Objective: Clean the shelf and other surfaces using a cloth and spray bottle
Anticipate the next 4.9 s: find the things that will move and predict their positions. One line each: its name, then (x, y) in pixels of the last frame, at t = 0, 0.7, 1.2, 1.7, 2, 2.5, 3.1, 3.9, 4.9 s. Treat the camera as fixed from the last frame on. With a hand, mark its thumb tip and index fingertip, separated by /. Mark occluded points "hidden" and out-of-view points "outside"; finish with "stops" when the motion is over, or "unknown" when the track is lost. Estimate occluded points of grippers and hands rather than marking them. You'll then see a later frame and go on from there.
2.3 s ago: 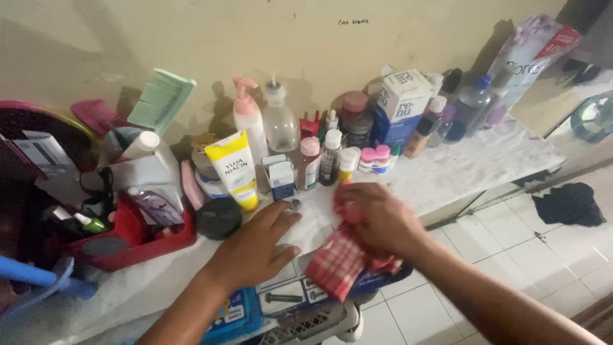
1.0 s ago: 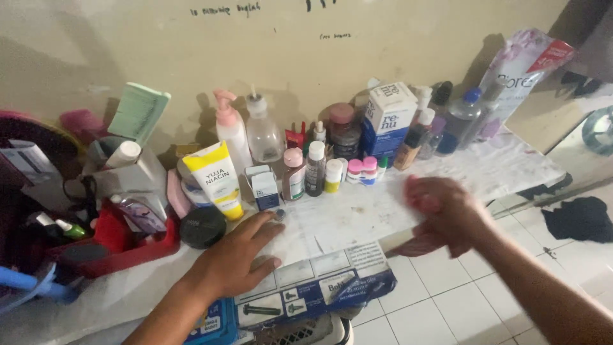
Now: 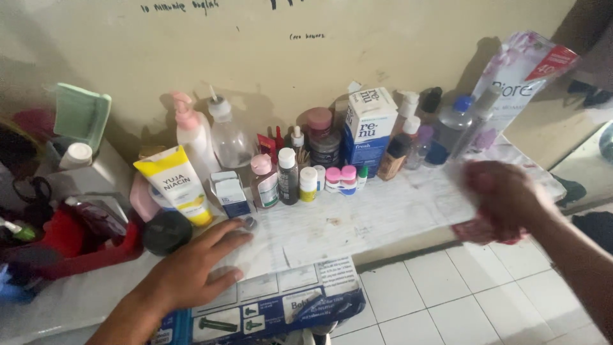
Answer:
red checkered cloth: (484, 206) (477, 188) (524, 171) (509, 202) (501, 219) (373, 247) (169, 315) outside outside
left hand: (239, 272)/(252, 235) (247, 274)/(257, 236) (248, 272)/(259, 237) (245, 280)/(255, 243) (242, 281)/(251, 240) (234, 284)/(240, 242) outside/(88, 315) outside outside
right hand: (479, 189)/(469, 166) (444, 202)/(442, 177) (507, 173)/(507, 157) unknown

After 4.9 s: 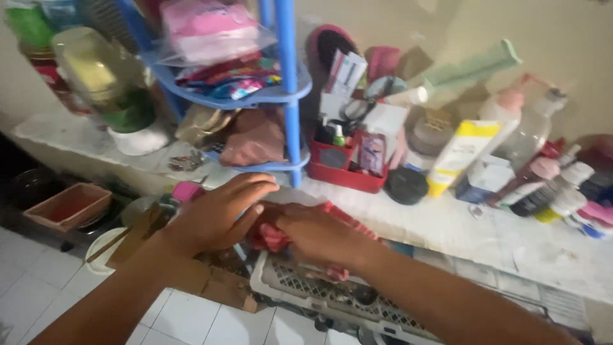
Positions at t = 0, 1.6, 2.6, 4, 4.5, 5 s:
red checkered cloth: (292, 233) (589, 320) outside outside outside outside
left hand: (260, 206)/(278, 190) (463, 239)/(489, 233) (465, 238)/(477, 229) (474, 245)/(492, 234) (471, 246)/(491, 237) (472, 252)/(487, 240)
right hand: (285, 255)/(268, 221) outside/(572, 293) outside outside outside outside

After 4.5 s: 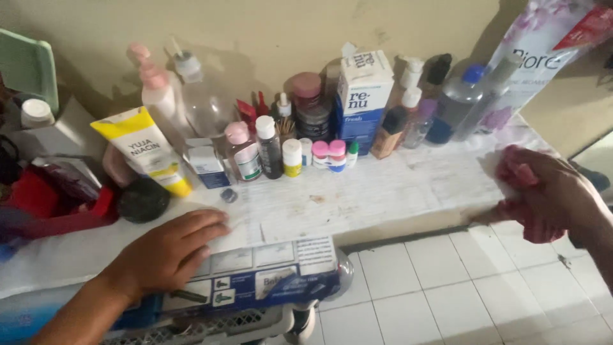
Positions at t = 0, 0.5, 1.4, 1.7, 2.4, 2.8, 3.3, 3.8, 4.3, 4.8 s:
red checkered cloth: (525, 192) (562, 204) (540, 212) (349, 280) outside (12, 308) outside outside outside outside
left hand: (208, 251)/(230, 231) (209, 257)/(229, 235) (205, 259)/(225, 237) (181, 270)/(195, 248) outside outside outside outside outside outside
right hand: (519, 185)/(504, 157) (540, 198)/(517, 186) (537, 221)/(530, 191) (359, 274)/(342, 234) outside outside outside outside outside outside

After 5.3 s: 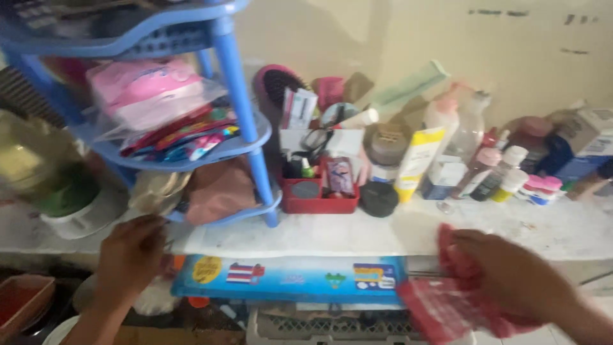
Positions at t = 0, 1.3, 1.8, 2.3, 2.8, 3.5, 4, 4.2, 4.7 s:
red checkered cloth: (450, 292) outside outside outside outside (526, 250) (507, 251) (505, 254) (522, 242)
left hand: (160, 233)/(165, 221) (376, 251)/(378, 237) (426, 248)/(426, 231) (420, 250)/(420, 237) (447, 250)/(442, 240) (442, 256)/(446, 241) (432, 253)/(447, 235) (428, 254)/(445, 239) (425, 244)/(451, 237)
right hand: (472, 284)/(447, 237) outside outside outside outside (532, 272)/(505, 255) (485, 266)/(473, 242) (473, 267)/(469, 241) (488, 246)/(493, 233)

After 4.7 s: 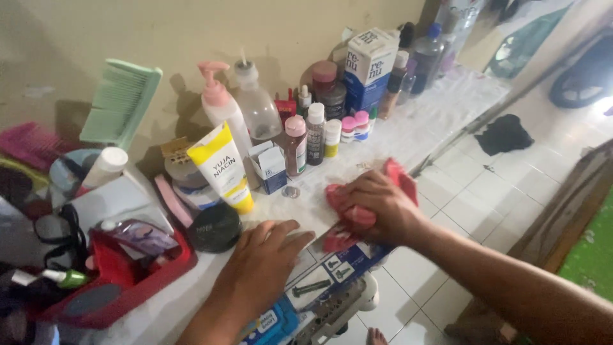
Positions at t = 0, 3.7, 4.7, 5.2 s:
red checkered cloth: (364, 204) (349, 182) (454, 105) (510, 74)
right hand: (343, 223)/(340, 210) (292, 212)/(289, 213) (446, 119)/(442, 101) (503, 68)/(494, 82)

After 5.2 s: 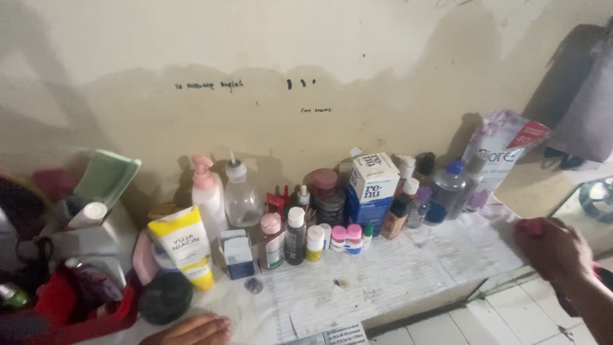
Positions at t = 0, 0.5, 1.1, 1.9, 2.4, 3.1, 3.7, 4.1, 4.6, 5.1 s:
red checkered cloth: (534, 232) (504, 271) outside outside outside (357, 317) (333, 311) (367, 334) outside outside
left hand: outside/(225, 326) outside outside outside outside (227, 328)/(236, 307) (224, 322)/(231, 305) (208, 335)/(220, 317) outside outside
right hand: (525, 224)/(518, 232) (483, 222)/(483, 220) outside outside outside/(250, 342) (358, 327)/(349, 311) (290, 339)/(276, 316) (358, 340)/(350, 325) (213, 342)/(201, 334) outside

